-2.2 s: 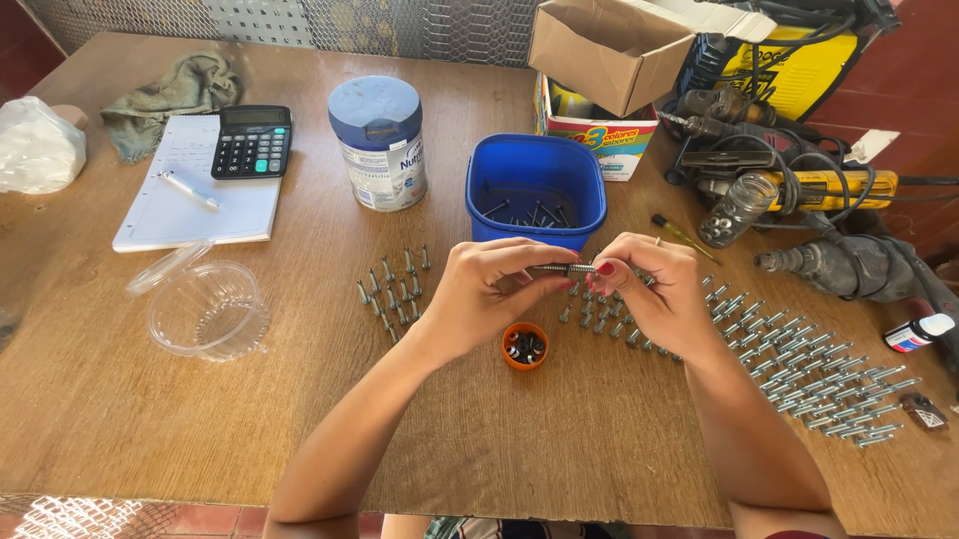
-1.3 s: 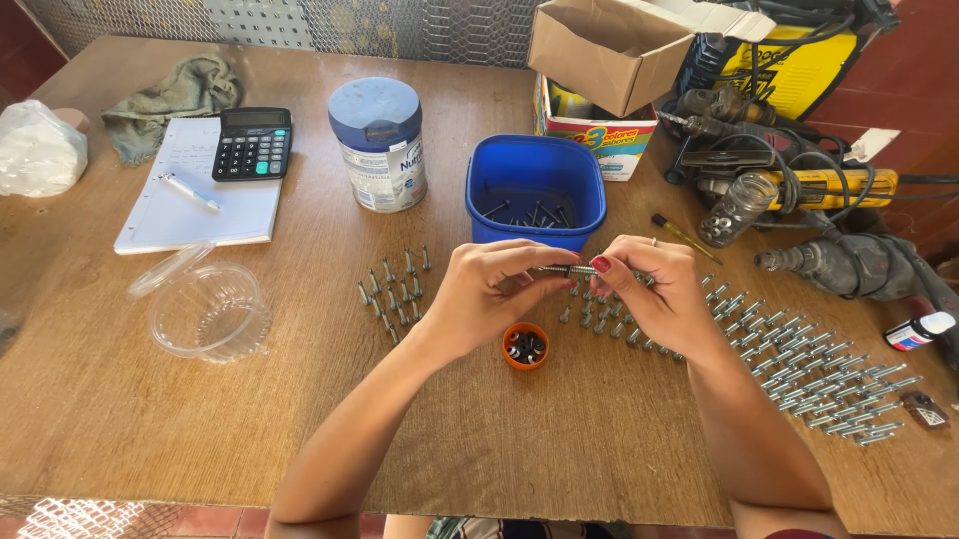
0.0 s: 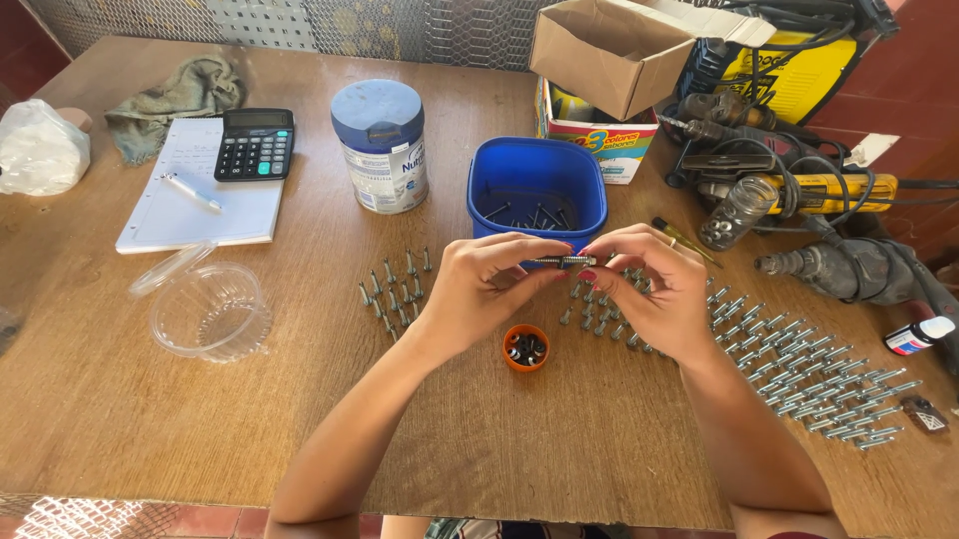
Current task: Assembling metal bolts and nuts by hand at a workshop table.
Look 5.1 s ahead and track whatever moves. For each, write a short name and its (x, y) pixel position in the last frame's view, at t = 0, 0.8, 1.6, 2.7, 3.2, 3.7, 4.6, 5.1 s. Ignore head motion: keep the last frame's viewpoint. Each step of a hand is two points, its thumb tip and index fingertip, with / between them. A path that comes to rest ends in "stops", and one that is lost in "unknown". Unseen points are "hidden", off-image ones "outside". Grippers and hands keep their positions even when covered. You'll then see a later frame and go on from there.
left hand: (556, 274)/(571, 250) (558, 277)/(572, 256) (562, 281)/(579, 261) (577, 300)/(581, 275) (575, 284)/(583, 252) (581, 289)/(587, 265) stops
right hand: (584, 270)/(589, 249) (578, 275)/(583, 251) (587, 257)/(587, 293) (606, 261)/(601, 299) (581, 285)/(551, 278) (566, 298)/(562, 287) (559, 305)/(553, 289) (590, 288)/(562, 275)

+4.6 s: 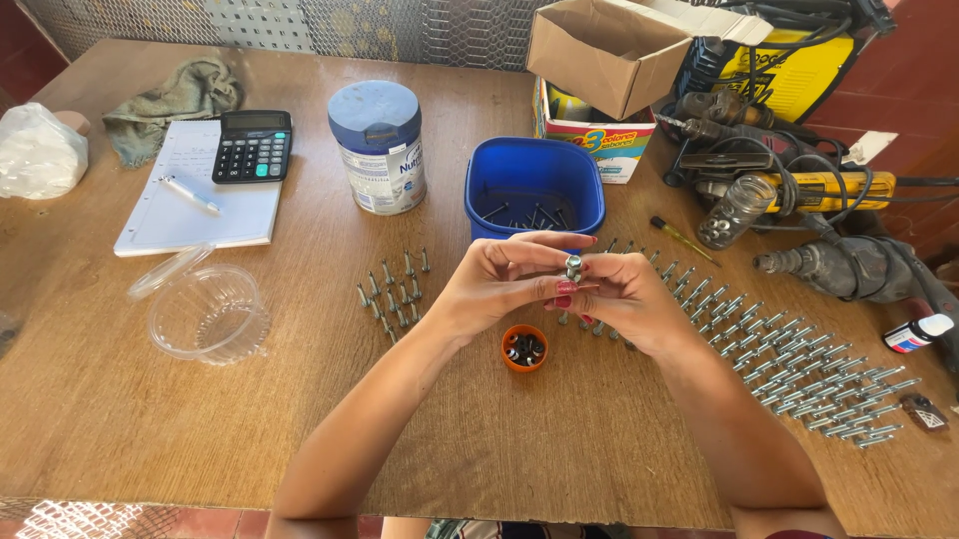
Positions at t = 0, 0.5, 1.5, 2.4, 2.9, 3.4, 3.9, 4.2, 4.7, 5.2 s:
right hand: (555, 303)/(549, 287) (586, 285)/(558, 273) (573, 293)/(558, 282) (565, 291)/(549, 282) (552, 307)/(553, 288) (561, 289)/(546, 285) (556, 299)/(546, 282) (562, 291)/(545, 282) (552, 304)/(555, 291) (560, 289)/(550, 287)

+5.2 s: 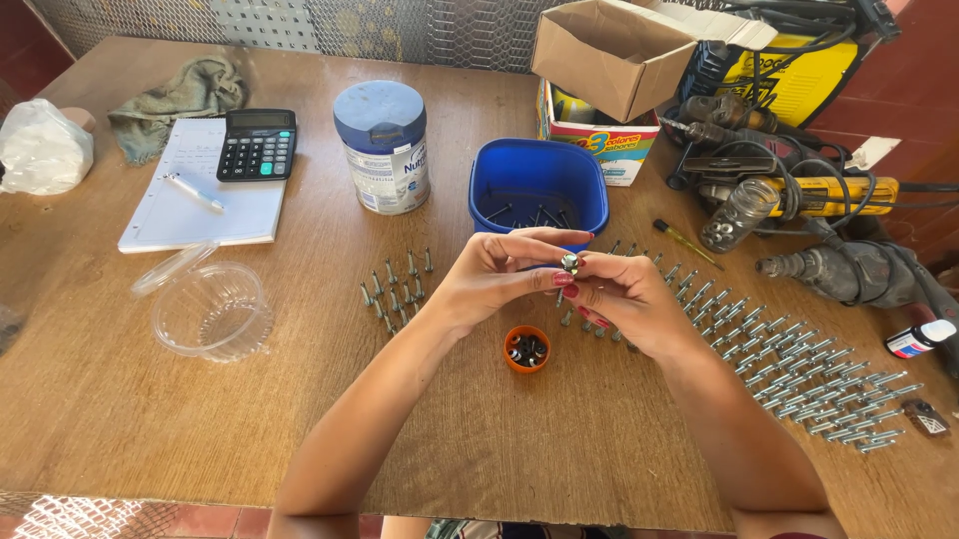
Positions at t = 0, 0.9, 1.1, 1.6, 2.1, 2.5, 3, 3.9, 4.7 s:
right hand: (564, 290)/(554, 288) (562, 291)/(557, 285) (560, 301)/(560, 291) (563, 289)/(550, 279) (555, 300)/(556, 288) (566, 288)/(542, 271) (549, 301)/(557, 292) (551, 300)/(550, 282) (551, 294)/(547, 284)

